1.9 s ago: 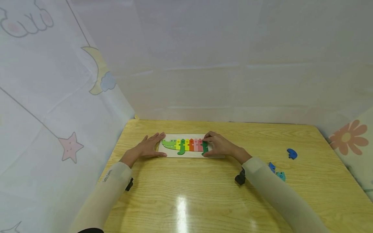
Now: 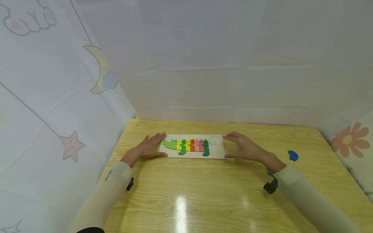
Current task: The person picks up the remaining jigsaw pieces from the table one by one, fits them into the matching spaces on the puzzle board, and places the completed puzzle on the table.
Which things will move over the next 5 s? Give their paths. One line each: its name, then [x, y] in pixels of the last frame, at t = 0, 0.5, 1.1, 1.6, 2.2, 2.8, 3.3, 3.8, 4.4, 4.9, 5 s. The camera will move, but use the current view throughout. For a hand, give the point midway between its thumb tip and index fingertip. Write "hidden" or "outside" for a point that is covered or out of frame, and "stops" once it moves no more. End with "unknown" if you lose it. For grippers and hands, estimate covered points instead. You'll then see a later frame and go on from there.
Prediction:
right hand: [229, 148] [235, 149] [246, 151] [253, 154] [263, 158] [271, 163] [275, 168] [276, 171] [274, 170] [271, 168] [271, 168]

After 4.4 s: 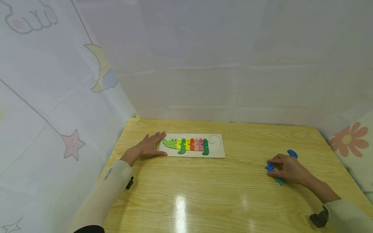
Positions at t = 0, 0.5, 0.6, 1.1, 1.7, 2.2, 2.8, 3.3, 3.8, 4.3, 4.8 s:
blue jigsaw body piece: [270, 167] [268, 165] [268, 165] [265, 161] [258, 155] [252, 150] [245, 147] [241, 144] [237, 141] [231, 141] [226, 140]
right hand: [273, 169] [270, 168] [270, 167] [267, 163] [262, 157] [255, 152] [247, 149] [243, 146] [239, 144] [233, 143] [228, 142]

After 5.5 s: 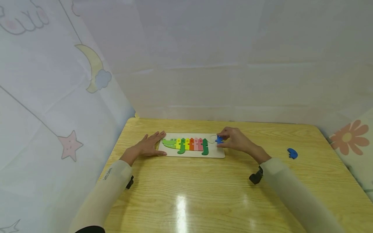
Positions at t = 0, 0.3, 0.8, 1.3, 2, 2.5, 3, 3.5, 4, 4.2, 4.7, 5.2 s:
blue jigsaw body piece: [219, 140] [218, 140] [216, 141] [213, 142] [211, 143] [210, 144] stops
right hand: [221, 142] [220, 143] [217, 143] [215, 144] [212, 146] [212, 146] [212, 146] [212, 147] [212, 147] [213, 147] [218, 146] [224, 146]

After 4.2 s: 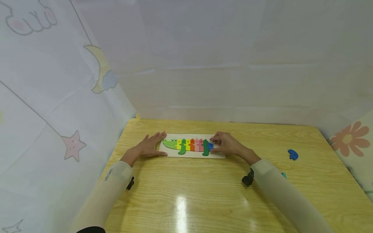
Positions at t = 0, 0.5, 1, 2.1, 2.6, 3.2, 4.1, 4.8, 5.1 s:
right hand: [214, 147] [219, 147] [225, 147] [240, 150] [250, 153] [262, 158] [278, 166] [283, 173] [284, 175]

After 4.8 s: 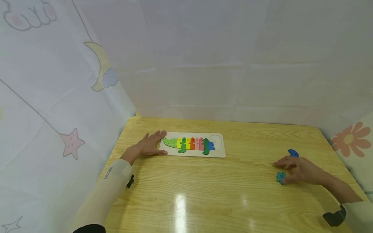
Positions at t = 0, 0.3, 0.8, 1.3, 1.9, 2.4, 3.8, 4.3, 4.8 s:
teal jigsaw piece: [281, 177] [281, 177] [281, 177] [281, 177] [281, 174] [280, 172] [271, 157] [264, 152] [257, 148]
right hand: [284, 173] [284, 175] [284, 178] [283, 178] [283, 176] [282, 174] [274, 159] [267, 154] [260, 150]

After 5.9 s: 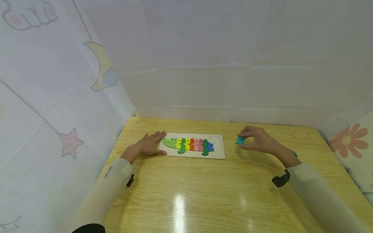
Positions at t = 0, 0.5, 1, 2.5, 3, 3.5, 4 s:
teal jigsaw piece: [240, 140] [234, 140] [228, 140] [219, 142] [218, 143] stops
right hand: [243, 143] [237, 142] [231, 142] [222, 144] [220, 145] stops

